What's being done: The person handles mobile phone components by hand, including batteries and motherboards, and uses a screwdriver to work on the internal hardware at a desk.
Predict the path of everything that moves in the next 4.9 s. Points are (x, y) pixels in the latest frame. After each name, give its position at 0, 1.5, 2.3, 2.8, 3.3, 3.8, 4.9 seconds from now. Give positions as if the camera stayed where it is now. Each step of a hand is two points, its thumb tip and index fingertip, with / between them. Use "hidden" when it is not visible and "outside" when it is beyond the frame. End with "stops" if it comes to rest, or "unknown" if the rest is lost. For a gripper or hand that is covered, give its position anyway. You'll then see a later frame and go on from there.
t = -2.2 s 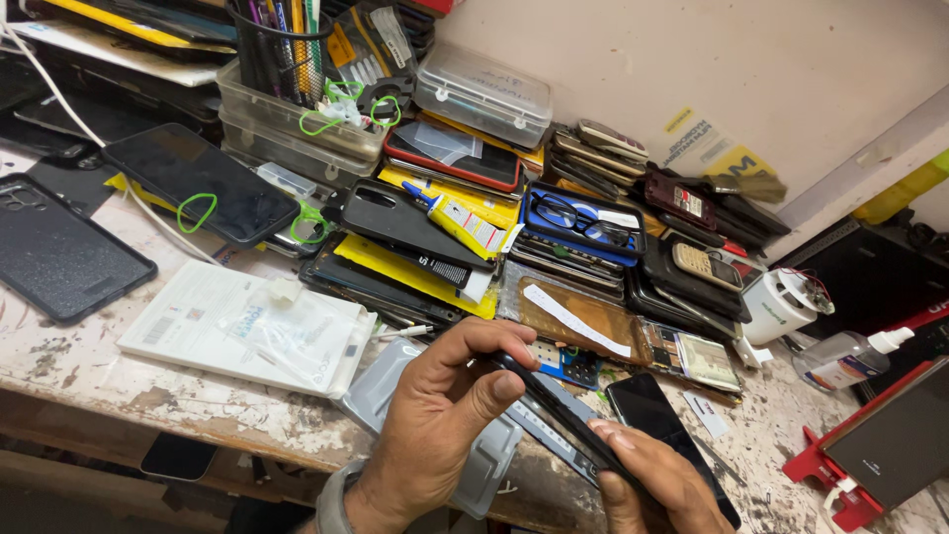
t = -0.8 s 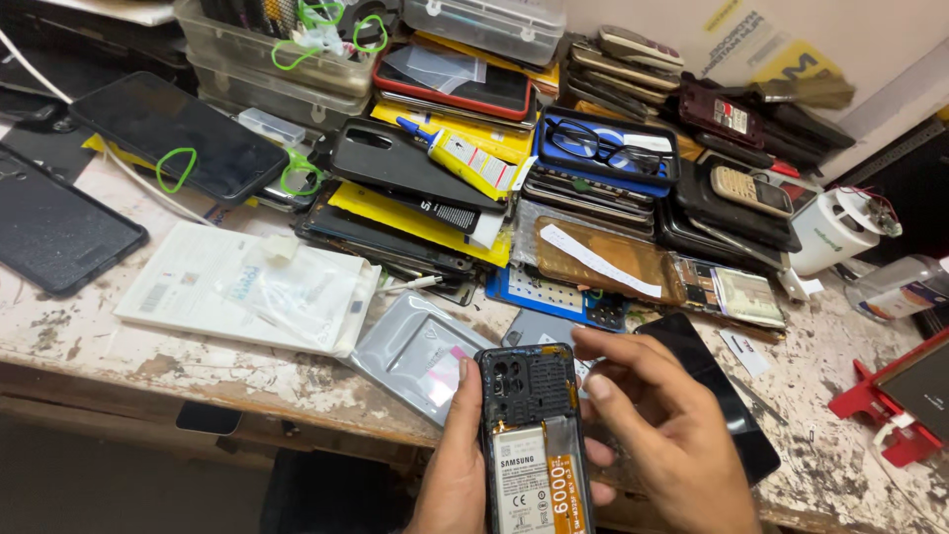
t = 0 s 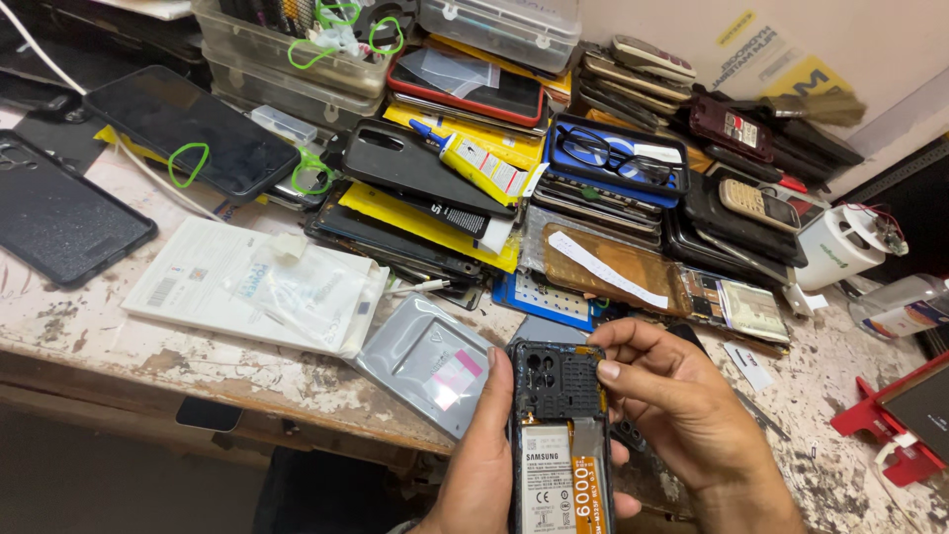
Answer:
opened Samsung phone with exposed battery: (560, 452) (555, 428) (552, 413) (561, 387) (555, 351) (546, 339) (507, 360)
black plastic phone midframe: (559, 438) (553, 413) (551, 404) (560, 381) (555, 345) (552, 335) (630, 322)
left hand: (487, 356)/(599, 386) (490, 332)/(568, 347) (474, 309)/(579, 346) (490, 290)/(598, 320) (485, 270)/(581, 291) (462, 255)/(563, 264) (420, 264)/(531, 277)
right hand: (607, 366)/(594, 343) (556, 436)/(550, 398) (631, 436)/(635, 408) (606, 421)/(614, 407) (597, 393)/(610, 396) (601, 404)/(609, 391) (685, 389)/(673, 379)

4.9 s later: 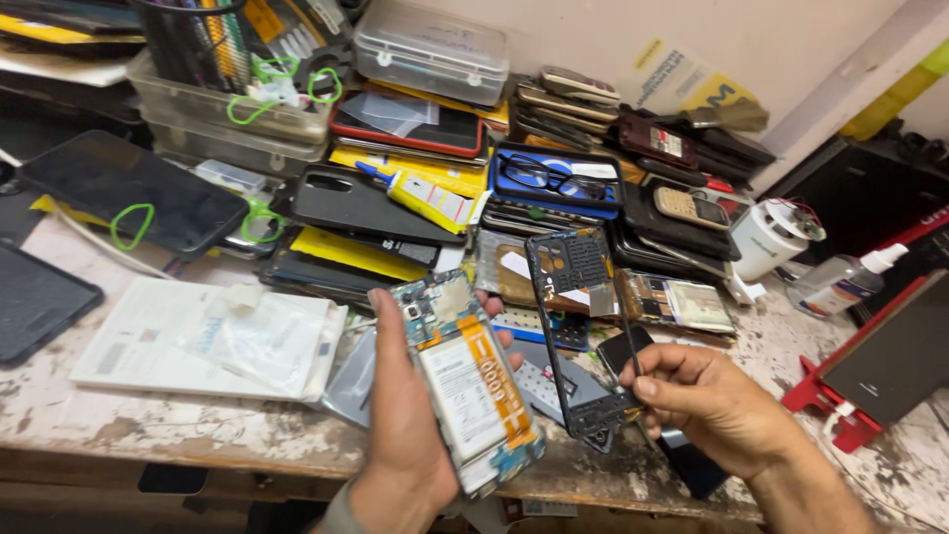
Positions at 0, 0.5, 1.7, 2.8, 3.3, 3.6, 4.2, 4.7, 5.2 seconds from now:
opened Samsung phone with exposed battery: (466, 383) (480, 448) (511, 459) (541, 464) (534, 460) (464, 431) (519, 443) (522, 460) (519, 458)
black plastic phone midframe: (584, 329) (591, 363) (550, 335) (602, 354) (634, 368) (612, 303) (593, 325) (579, 359) (564, 344)
left hand: (371, 302)/(479, 300) (398, 340)/(513, 363) (445, 353)/(566, 391) (510, 365)/(587, 444) (551, 393)/(586, 439) (470, 384)/(509, 360) (559, 438)/(571, 376) (578, 466)/(557, 398) (552, 416)/(555, 401)
right hand: (642, 386)/(631, 379) (638, 424)/(620, 420) (589, 424)/(577, 396) (661, 299)/(674, 282) (673, 351)/(661, 340) (692, 350)/(699, 324) (646, 426)/(656, 419) (651, 418)/(651, 410) (656, 417)/(669, 407)

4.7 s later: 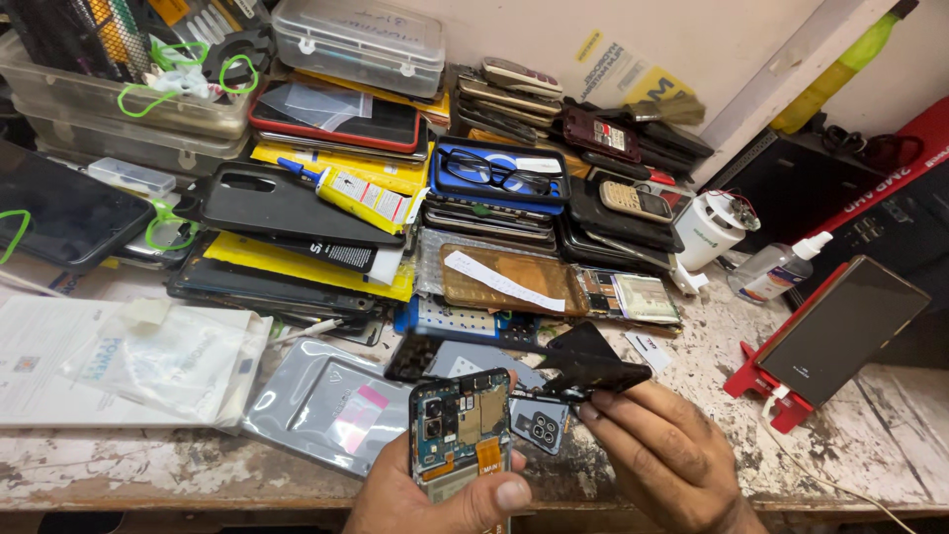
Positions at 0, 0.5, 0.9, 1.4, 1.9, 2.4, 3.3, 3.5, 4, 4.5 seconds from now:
black plastic phone midframe: (519, 360) (502, 346) (497, 347) (501, 345) (510, 343) stops
left hand: (519, 476)/(500, 401) (491, 424)/(498, 405) (489, 415)/(492, 402) (485, 416)/(489, 417) (474, 401)/(493, 415) (484, 406)/(505, 422) (467, 392)/(497, 409) (466, 398)/(500, 408) (486, 416)/(512, 430) (488, 421)/(514, 429)
right hand: (593, 417)/(591, 410) (597, 417)/(609, 408) (598, 406)/(616, 389) (601, 402)/(603, 386) (577, 416)/(579, 393) (573, 426)/(571, 400) (567, 425)/(565, 400) (568, 425)/(567, 399) (552, 411)/(561, 401) (551, 407)/(557, 393)

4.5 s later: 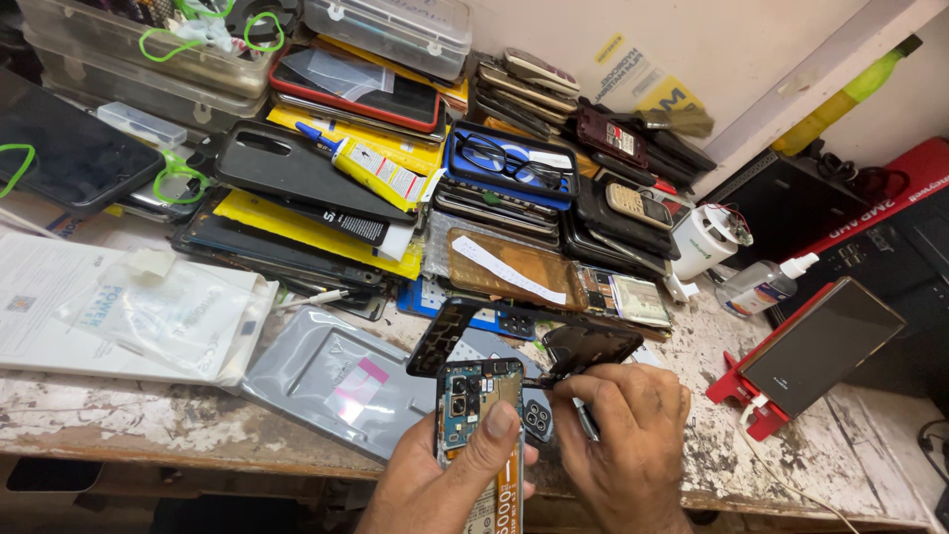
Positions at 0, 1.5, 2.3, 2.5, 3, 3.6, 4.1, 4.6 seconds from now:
black plastic phone midframe: (523, 338) (509, 331) (503, 327) (507, 330) (504, 332) (507, 343) stops
left hand: (502, 406)/(518, 418) (496, 384)/(516, 413) (490, 379)/(511, 398) (492, 379)/(514, 401) (495, 396)/(517, 406) (497, 385)/(514, 404) (492, 381)/(510, 404) (488, 376)/(506, 407)
right hand: (557, 399)/(567, 386) (544, 399)/(561, 388) (544, 398)/(550, 384) (544, 400)/(552, 388) (542, 404)/(558, 398) (544, 401)/(551, 388) (544, 403)/(548, 384) (546, 401)/(545, 381)

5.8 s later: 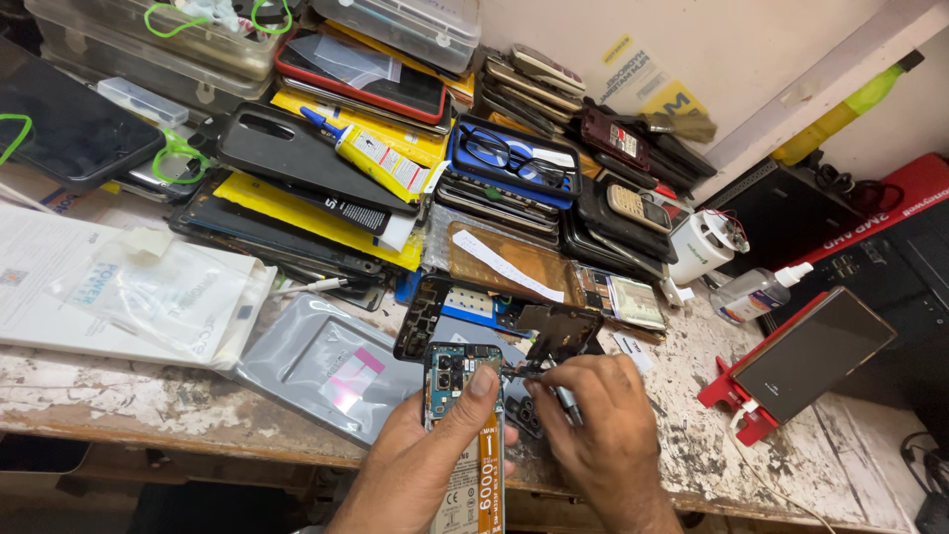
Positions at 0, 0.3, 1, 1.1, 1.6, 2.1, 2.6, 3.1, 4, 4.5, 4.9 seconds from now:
opened Samsung phone with exposed battery: (464, 451) (464, 451) (463, 451) (474, 459) (536, 483) (542, 483) (559, 486) (507, 459) (467, 303) (467, 298) (489, 304)
black plastic phone midframe: (498, 322) (501, 327) (511, 330) (529, 346) (667, 441) (680, 449) (680, 453) (670, 417) (540, 303) (515, 297) (508, 302)
left hand: (484, 367)/(502, 399) (487, 366)/(504, 401) (479, 370)/(495, 395) (482, 381)/(508, 408) (518, 438)/(538, 477) (516, 451)/(541, 485) (512, 447)/(543, 480) (443, 383)/(532, 407) (386, 256)/(445, 200) (403, 256)/(434, 180) (414, 264)/(442, 184)
right hand: (534, 388)/(550, 376) (539, 391)/(552, 379) (605, 421)/(647, 414) (615, 424)/(656, 405) (618, 488)/(642, 329) (646, 516)/(661, 349) (607, 479)/(646, 345) (558, 398)/(651, 294) (536, 398)/(588, 287) (523, 396)/(565, 285) (522, 404)/(560, 289)

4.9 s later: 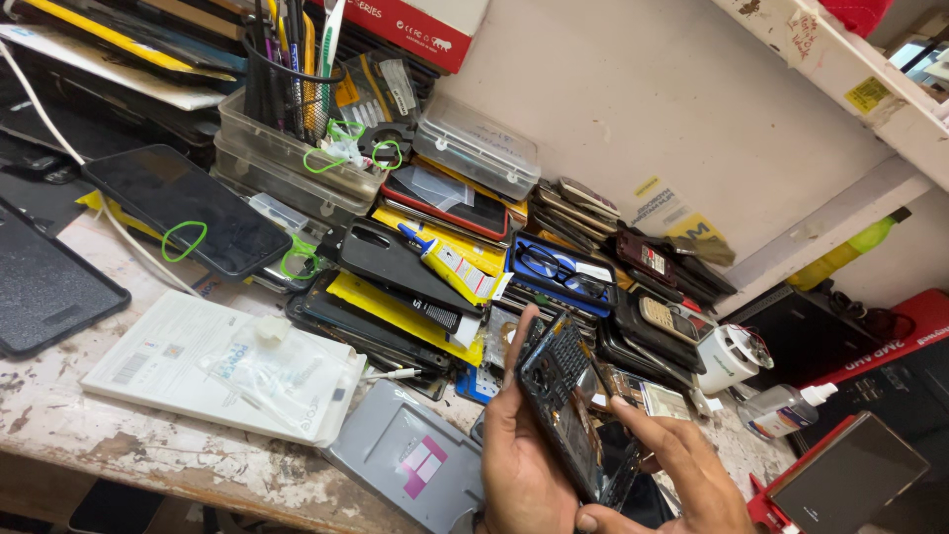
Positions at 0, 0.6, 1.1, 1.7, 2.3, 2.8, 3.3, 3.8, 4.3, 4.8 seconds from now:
opened Samsung phone with exposed battery: (564, 415) (568, 420) (543, 437) (517, 477) (512, 497) (516, 523) outside outside (520, 533) (522, 530)
black plastic phone midframe: (581, 415) (570, 416) (541, 431) (516, 471) (510, 489) (514, 514) (526, 533) (512, 523) (522, 519) (525, 515)
left hand: (509, 377)/(532, 310) (561, 384)/(549, 319) (514, 378)/(560, 350) (486, 408)/(510, 350) (484, 432)/(516, 374) (500, 469)/(534, 405) (508, 497)/(554, 446) (496, 496)/(554, 470) (504, 490)/(515, 446) (507, 498)/(521, 451)
right hand: (588, 518)/(623, 406) outside/(603, 413) outside outside outside/(559, 524) outside/(546, 532) (573, 503)/(551, 512) outside/(548, 514) outside/(552, 518) (556, 532)/(565, 533)

